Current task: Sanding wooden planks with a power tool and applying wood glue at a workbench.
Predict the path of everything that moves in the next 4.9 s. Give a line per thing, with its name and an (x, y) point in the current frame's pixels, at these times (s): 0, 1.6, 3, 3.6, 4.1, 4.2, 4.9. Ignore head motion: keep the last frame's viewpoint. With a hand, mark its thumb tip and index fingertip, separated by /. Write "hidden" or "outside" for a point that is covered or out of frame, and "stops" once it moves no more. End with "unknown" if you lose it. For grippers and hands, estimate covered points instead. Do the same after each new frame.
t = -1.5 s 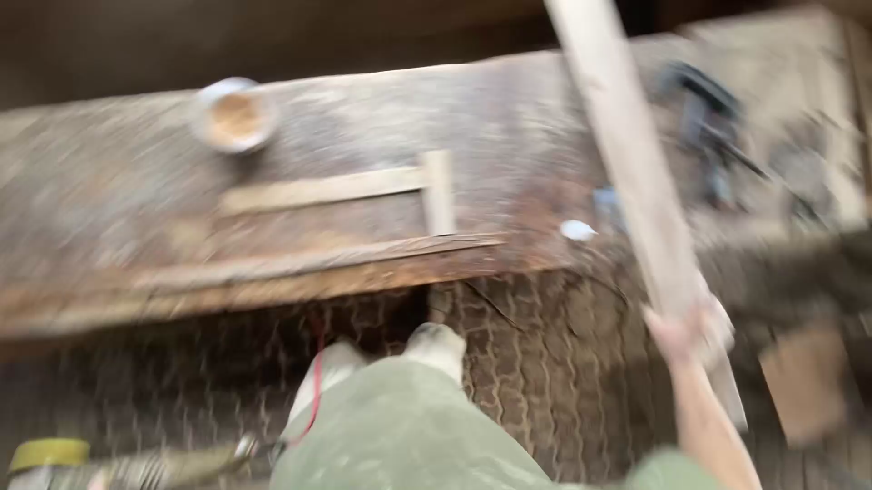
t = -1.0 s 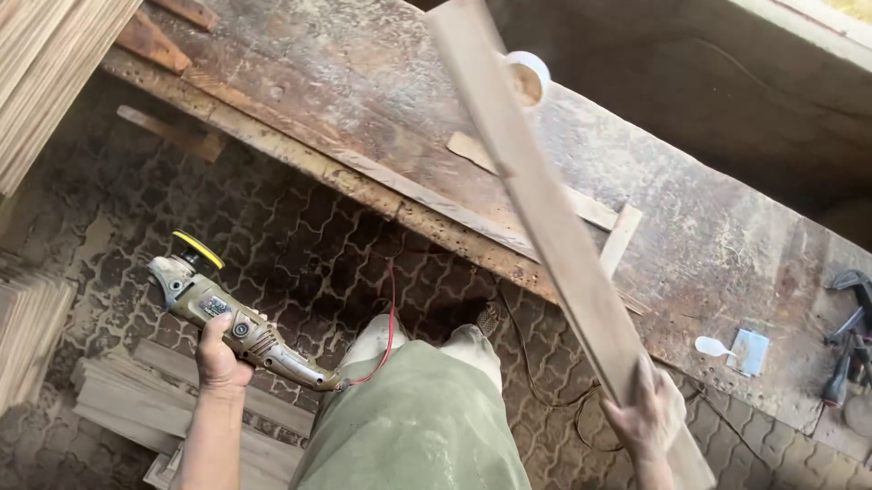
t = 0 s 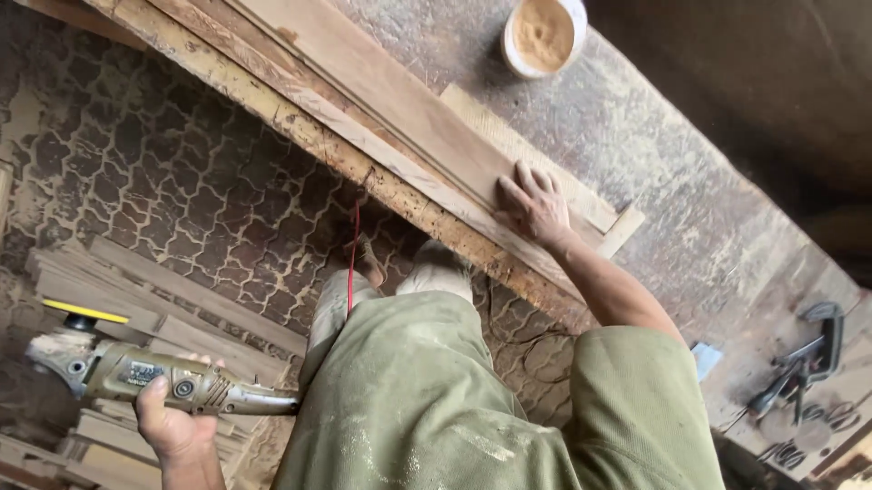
long wooden plank: (375, 84) (323, 95) stops
power sander with yellow disc: (150, 377) (128, 278) (273, 108) (508, 265) (437, 221) (471, 239) (448, 223)
left hand: (159, 383)/(176, 355) (130, 277)/(127, 228) (244, 117)/(271, 125) (483, 273)/(474, 269) (428, 235)/(425, 240) (456, 254)/(453, 260) (441, 243)/(443, 251)
right hand: (497, 219)/(502, 174) (466, 148)/(478, 145) (239, 95)/(264, 100) (499, 257)/(501, 247) (433, 221)/(432, 218) (467, 238)/(470, 231) (444, 228)/(444, 224)

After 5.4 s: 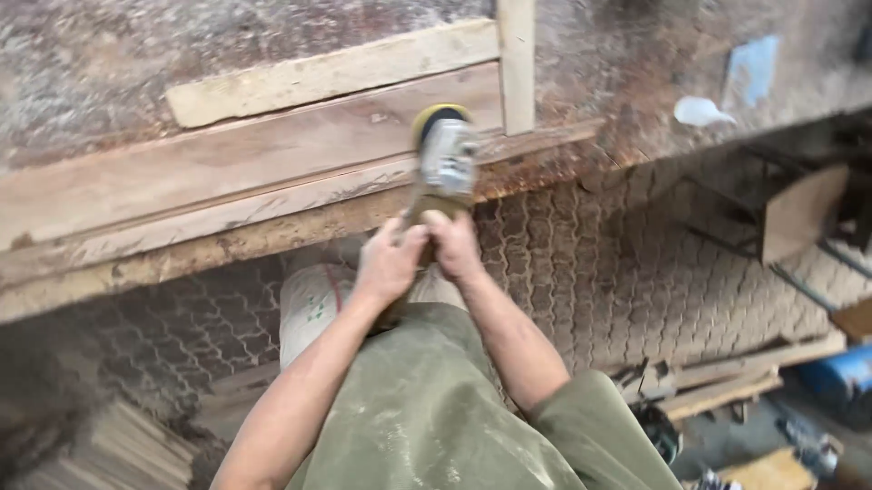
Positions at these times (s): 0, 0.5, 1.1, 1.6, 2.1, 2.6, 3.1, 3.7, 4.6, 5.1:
power sander with yellow disc: (433, 204) (273, 251) (255, 239) (34, 320) (287, 236) (86, 291) outside outside outside outside
left hand: (425, 229)/(418, 230) (285, 290)/(294, 277) (255, 265)/(258, 264) (15, 346)/(65, 328) (278, 261)/(284, 264) (65, 326)/(111, 320) outside outside outside outside
right hand: (420, 220)/(415, 210) (242, 269)/(269, 257) (242, 247)/(239, 235) (0, 337)/(32, 302) (285, 242)/(285, 228) (77, 310)/(86, 294) outside outside outside outside

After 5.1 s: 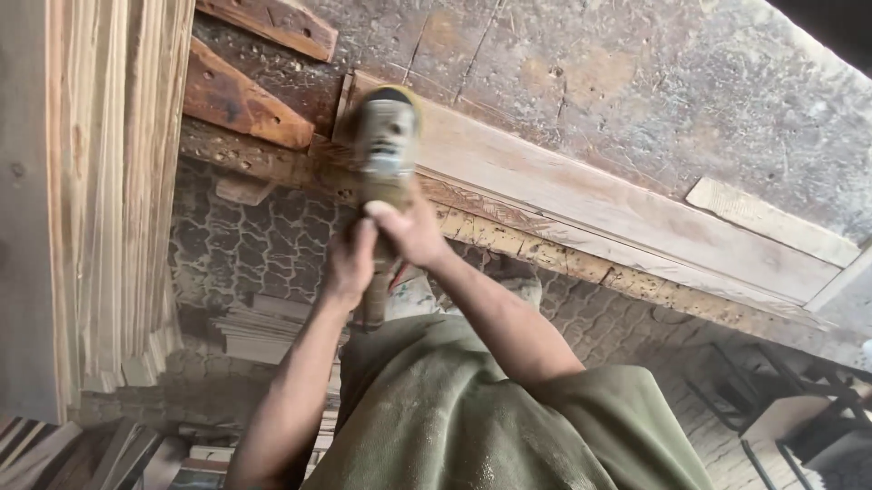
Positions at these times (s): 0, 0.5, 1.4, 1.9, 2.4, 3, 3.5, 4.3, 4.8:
power sander with yellow disc: (381, 197) (391, 214) (620, 271) (766, 313) (421, 237) (766, 348) outside (415, 282) (750, 378)
left hand: (385, 220)/(394, 225) (354, 249)/(370, 234) (529, 271)/(517, 273) (681, 292)/(636, 284) (371, 217)/(382, 213) (641, 289)/(614, 285) (852, 365)/(792, 345) (357, 263)/(364, 237) (672, 321)/(635, 302)
right hand: (362, 205)/(370, 173) (351, 238)/(366, 215) (530, 255)/(531, 236) (666, 268)/(653, 266) (361, 205)/(364, 180) (640, 277)/(632, 259) (815, 323)/(783, 302) (369, 257)/(362, 220) (682, 306)/(663, 294)

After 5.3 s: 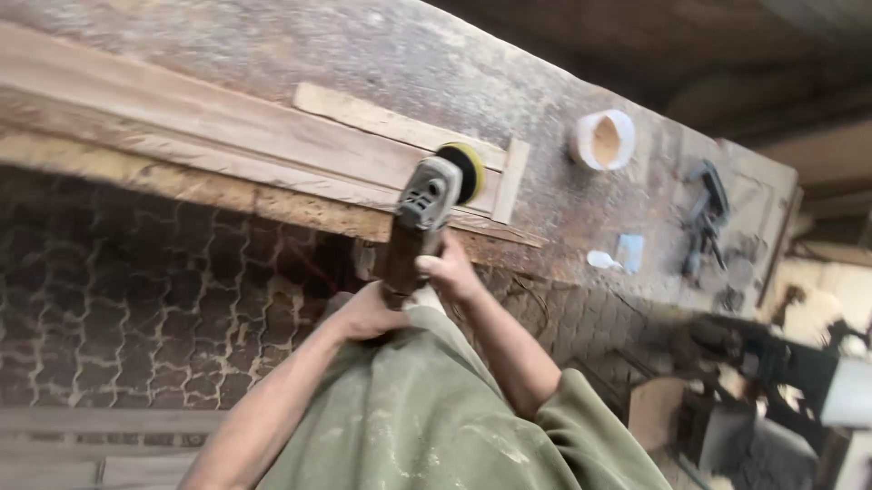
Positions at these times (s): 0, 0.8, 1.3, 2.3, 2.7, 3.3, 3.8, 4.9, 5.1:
long wooden plank: (218, 120) (218, 120) (258, 112) (121, 137) (64, 294) outside outside hidden hidden
power sander with yellow disc: (420, 225) (559, 244) (529, 222) (529, 222) (529, 222) hidden hidden hidden hidden
left hand: (421, 318)/(415, 306) outside (324, 409)/(316, 417) outside unknown
right hand: (408, 264)/(411, 228) (541, 210)/(577, 205) (401, 213)/(410, 177) (262, 129)/(244, 131) outside/(8, 281) outside outside outside outside

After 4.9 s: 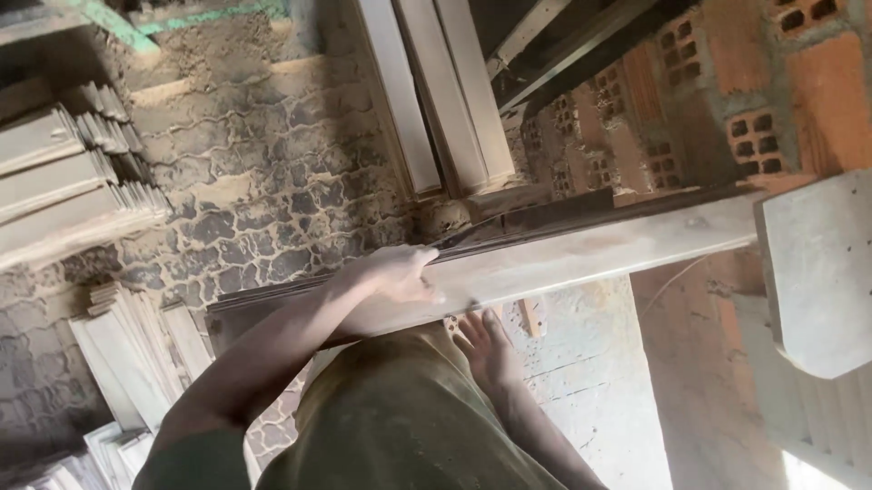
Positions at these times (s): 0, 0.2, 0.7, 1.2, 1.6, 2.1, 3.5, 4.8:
bundle of wooden planks: (497, 269) (500, 268) (462, 310) (396, 335) (322, 352) (334, 314) (382, 152) (440, 38)
left hand: (438, 301)/(428, 267) (457, 301)/(443, 268) (418, 328)/(402, 310) (299, 400)/(308, 355) (172, 423)/(204, 370) (85, 343)/(149, 301) (368, 9)/(378, 32) outside
right hand: (493, 314)/(475, 305) (487, 287)/(470, 285) (463, 324)/(449, 319) (355, 363)/(346, 361) (395, 362)/(387, 348) (343, 344)/(361, 315) (400, 173)/(417, 218) (479, 53)/(464, 65)

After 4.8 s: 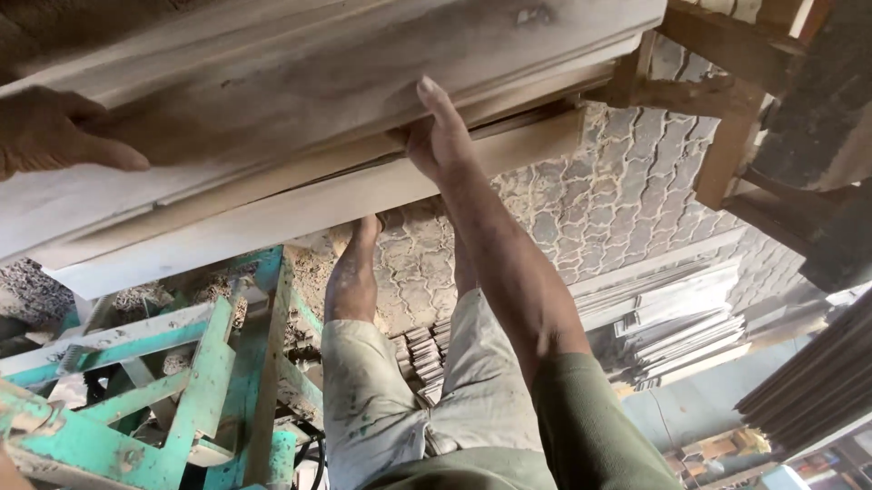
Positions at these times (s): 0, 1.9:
bundle of wooden planks: (313, 102) (314, 83)
left hand: (146, 174)/(126, 147) (162, 169)/(134, 126)

